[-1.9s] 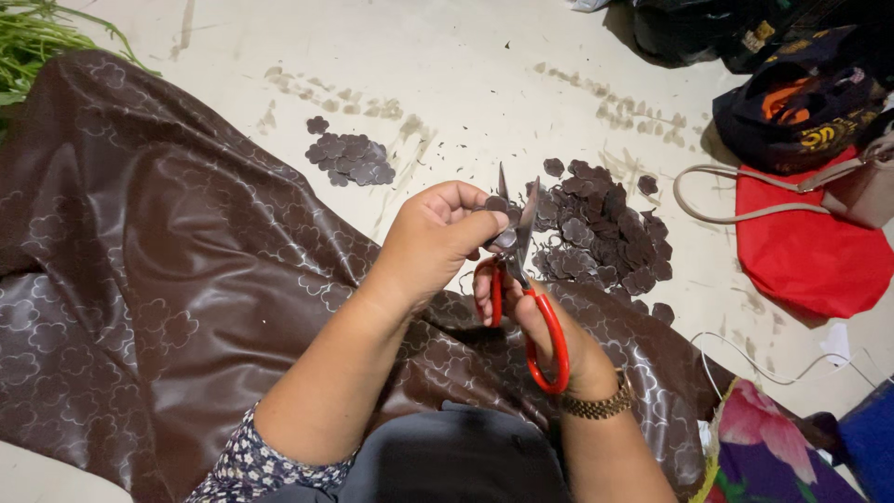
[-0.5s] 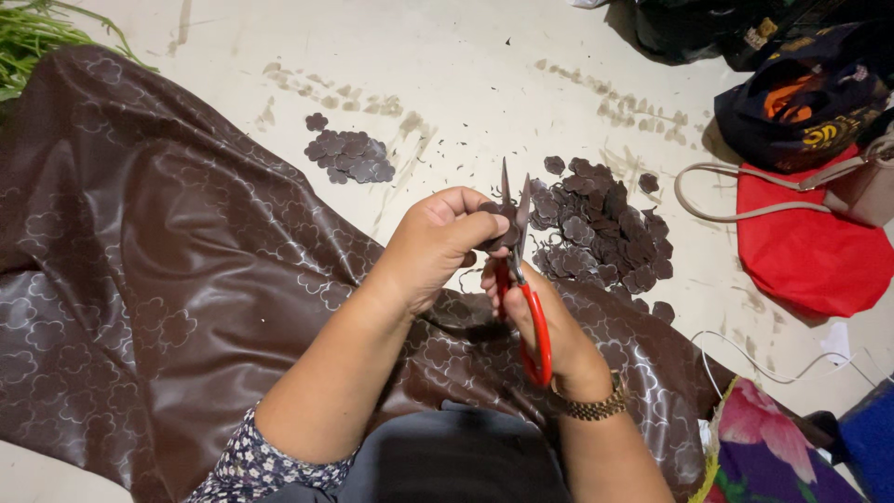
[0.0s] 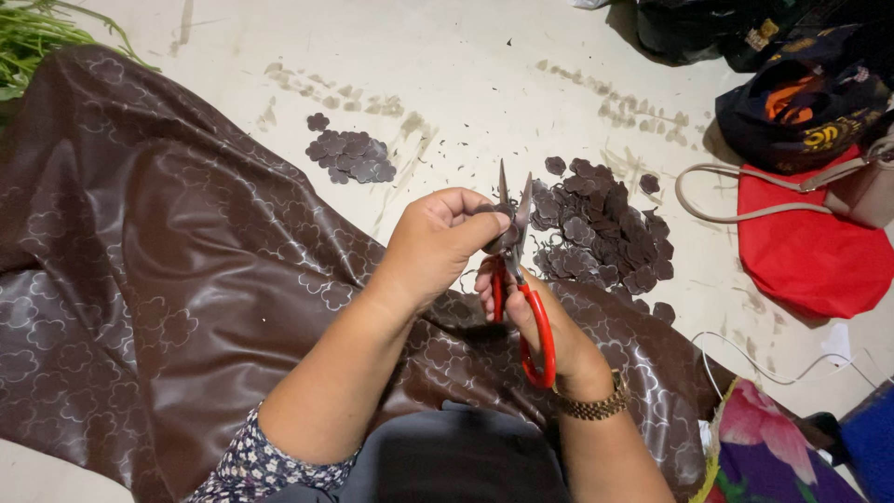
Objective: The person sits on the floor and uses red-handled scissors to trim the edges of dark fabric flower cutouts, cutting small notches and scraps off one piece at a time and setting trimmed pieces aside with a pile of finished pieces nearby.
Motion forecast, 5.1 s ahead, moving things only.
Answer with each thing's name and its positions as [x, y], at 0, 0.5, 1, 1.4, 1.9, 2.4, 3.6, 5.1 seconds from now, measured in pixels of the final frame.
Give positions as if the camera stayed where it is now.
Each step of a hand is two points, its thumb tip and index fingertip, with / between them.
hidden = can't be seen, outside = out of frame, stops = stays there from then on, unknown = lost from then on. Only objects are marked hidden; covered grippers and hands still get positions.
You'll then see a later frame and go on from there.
dark brown fabric flower cutout: [501, 228] [500, 223] [496, 220] [489, 219] [482, 218] [476, 214] [467, 211] [484, 190]
left hand: [499, 218]/[503, 220] [501, 214]/[503, 217] [499, 211]/[502, 213] [489, 210]/[491, 211] [479, 205]/[480, 212] [481, 205]/[481, 209] [480, 212]/[480, 213] [490, 201]/[488, 208]
right hand: [513, 296]/[479, 284] [511, 279]/[483, 294] [510, 273]/[489, 296] [507, 274]/[494, 298] [501, 274]/[496, 301] [497, 274]/[495, 300] [499, 278]/[495, 303] [504, 266]/[488, 287]

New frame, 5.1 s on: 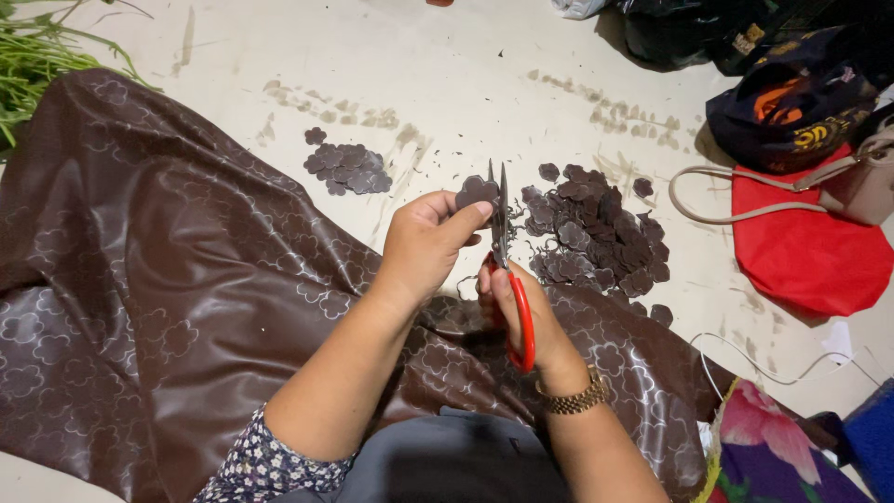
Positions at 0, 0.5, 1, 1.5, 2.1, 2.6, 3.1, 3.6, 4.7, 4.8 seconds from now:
dark brown fabric flower cutout: [478, 197] [479, 198] [473, 196] [470, 206] [470, 205] [468, 207] [468, 211] [469, 211] [472, 218] [472, 219]
left hand: [484, 207]/[482, 215] [485, 208]/[484, 217] [475, 207]/[476, 222] [475, 215]/[472, 233] [474, 215]/[474, 228] [469, 218]/[471, 223] [470, 221]/[469, 232] [471, 217]/[471, 227] [473, 228]/[473, 224] [474, 229]/[473, 223]
right hand: [499, 271]/[484, 292] [500, 271]/[488, 294] [496, 274]/[486, 299] [494, 284]/[482, 303] [495, 279]/[485, 302] [494, 283]/[485, 308] [490, 289]/[479, 306] [492, 281]/[482, 306] [487, 292]/[475, 302] [489, 292]/[475, 303]

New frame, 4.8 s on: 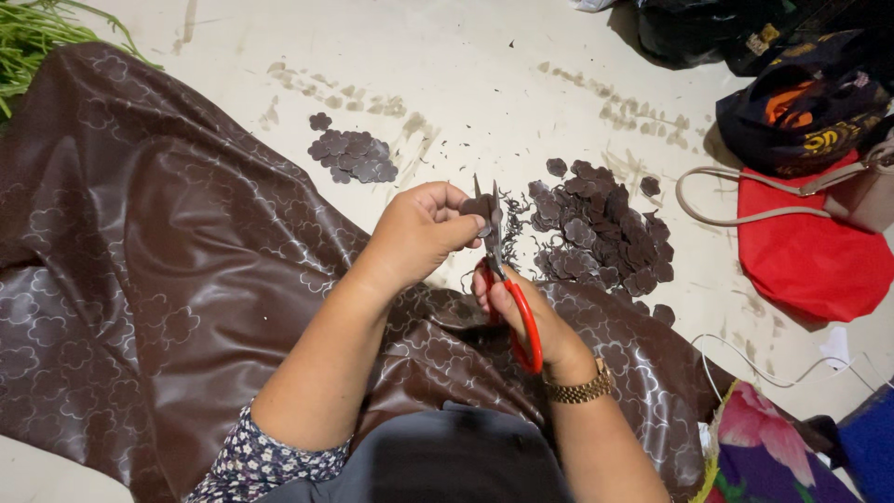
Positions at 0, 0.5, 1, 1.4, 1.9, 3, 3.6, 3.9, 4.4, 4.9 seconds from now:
dark brown fabric flower cutout: [479, 212] [479, 211] [483, 214] [485, 219] [487, 218] [492, 222] [492, 227] [495, 232] [492, 231] [487, 230]
left hand: [480, 222]/[479, 217] [479, 218]/[479, 215] [483, 224]/[483, 219] [486, 227]/[484, 224] [490, 225]/[488, 225] [495, 223]/[496, 228] [493, 223]/[495, 222] [498, 229]/[497, 229] [494, 225]/[495, 224] [487, 224]/[491, 220]
right hand: [494, 287]/[478, 297] [497, 284]/[484, 301] [496, 291]/[477, 296] [496, 293]/[473, 292] [502, 291]/[477, 272] [511, 292]/[478, 285] [508, 285]/[482, 286] [508, 281]/[480, 279] [507, 273]/[492, 293] [506, 273]/[495, 297]

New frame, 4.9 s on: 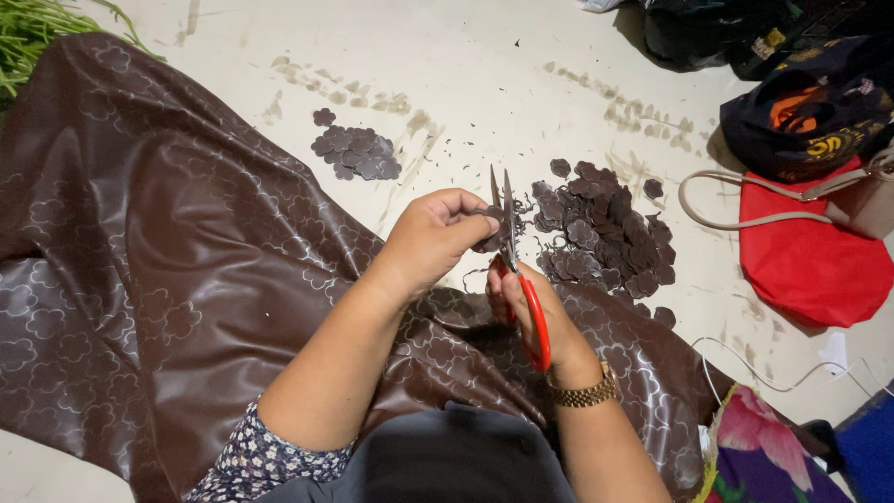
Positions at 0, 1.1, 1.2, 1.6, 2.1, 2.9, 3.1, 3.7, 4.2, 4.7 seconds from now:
red-handled scissors: [513, 268] [502, 269] [499, 269] [496, 269] stops
dark brown fabric flower cutout: [490, 229] [474, 227] [472, 226] [465, 225] [462, 224] [464, 226] [464, 226] [455, 220] stops
left hand: [490, 223]/[495, 220] [475, 211]/[477, 215] [474, 211]/[476, 215] [471, 213]/[469, 216] [469, 214]/[469, 218] [471, 216]/[472, 225] [472, 214]/[472, 222] [462, 218]/[464, 224] stops
right hand: [509, 273]/[497, 297] [493, 274]/[491, 299] [492, 275]/[492, 302] [488, 276]/[492, 302] [491, 278]/[486, 304] [487, 280]/[478, 299] [487, 275]/[478, 299] [486, 280]/[491, 310] [482, 285]/[481, 307] [483, 281]/[489, 309]

